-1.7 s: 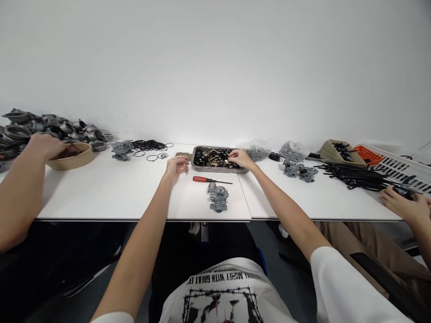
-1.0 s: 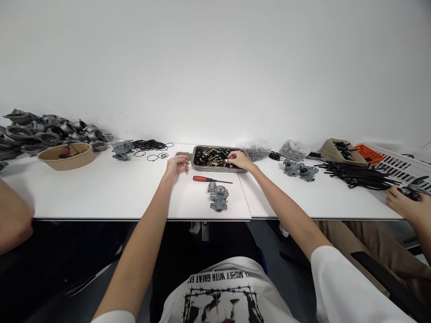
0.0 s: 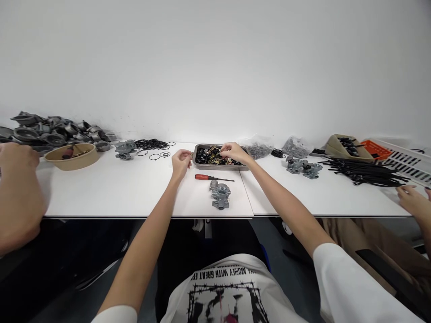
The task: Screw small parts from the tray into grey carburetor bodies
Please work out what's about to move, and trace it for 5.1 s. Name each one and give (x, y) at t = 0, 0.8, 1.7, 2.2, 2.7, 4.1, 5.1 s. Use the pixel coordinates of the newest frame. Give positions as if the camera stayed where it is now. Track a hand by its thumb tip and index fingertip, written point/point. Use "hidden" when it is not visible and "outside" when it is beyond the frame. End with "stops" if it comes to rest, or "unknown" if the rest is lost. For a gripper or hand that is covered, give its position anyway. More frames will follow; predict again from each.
red-handled screwdriver: (210, 178) (210, 178) (210, 178) (210, 178) (210, 178) (210, 178) (198, 164)
black-capped brass plunger: (220, 150) (202, 158) (198, 187) (202, 187) (212, 192) stops
left hand: (192, 158)/(192, 154) (206, 163)/(207, 156) (198, 182)/(194, 184) (204, 182)/(201, 186) (215, 191)/(213, 193) (212, 192)/(212, 191) (197, 160)/(194, 158)
right hand: (221, 154)/(221, 154) (206, 158)/(203, 156) (211, 176)/(209, 186) (214, 173)/(211, 184) (219, 172)/(214, 183) (220, 176)/(213, 186) (217, 169)/(213, 184)

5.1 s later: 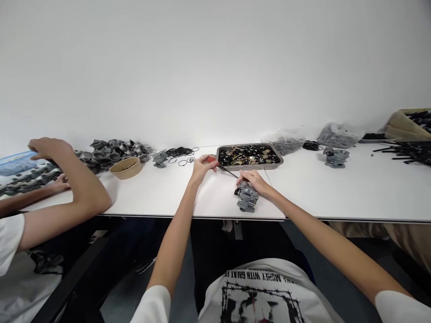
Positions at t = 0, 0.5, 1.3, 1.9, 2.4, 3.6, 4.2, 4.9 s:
red-handled screwdriver: (220, 166) (184, 166) (180, 167) (191, 163) (194, 164) (196, 164) (195, 161) (196, 159)
grey carburetor body: (247, 196) (245, 196) (247, 188) stops
left hand: (219, 162)/(216, 161) (175, 161)/(174, 166) (173, 162)/(171, 163) (180, 156)/(180, 159) (182, 156)/(184, 158) (183, 155)/(186, 158) stops
right hand: (239, 170)/(237, 185) (238, 210)/(234, 185) (240, 173)/(237, 170) (226, 169)/(225, 168) (217, 174)/(214, 171) (216, 169)/(218, 172) (217, 166)/(219, 168) (219, 159)/(220, 163)

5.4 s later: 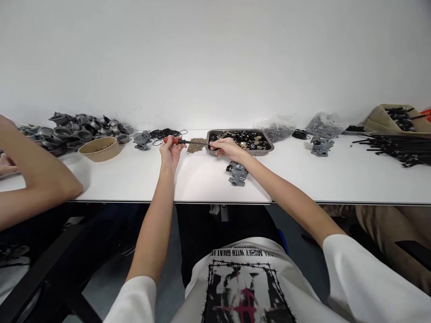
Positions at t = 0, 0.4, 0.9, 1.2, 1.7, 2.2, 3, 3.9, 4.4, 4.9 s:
red-handled screwdriver: (184, 142) (187, 139) (188, 140) (188, 141) (198, 137) (223, 137) (233, 138) (235, 138) (237, 139) (250, 143)
black-capped brass plunger: (229, 169) (229, 169) (229, 169) (228, 168) (231, 164) stops
left hand: (172, 134)/(173, 138) (176, 133)/(176, 136) (178, 134)/(180, 137) (177, 133)/(179, 136) (187, 123)/(190, 128) (219, 121)/(215, 120) (237, 131)/(234, 128) (240, 132)/(236, 129) (241, 132)/(237, 130) (261, 140)/(254, 135)
right hand: (209, 143)/(210, 146) (214, 139)/(214, 142) (223, 137)/(220, 144) (242, 177)/(227, 161) (231, 183)/(228, 165) (230, 179)/(230, 160) stops

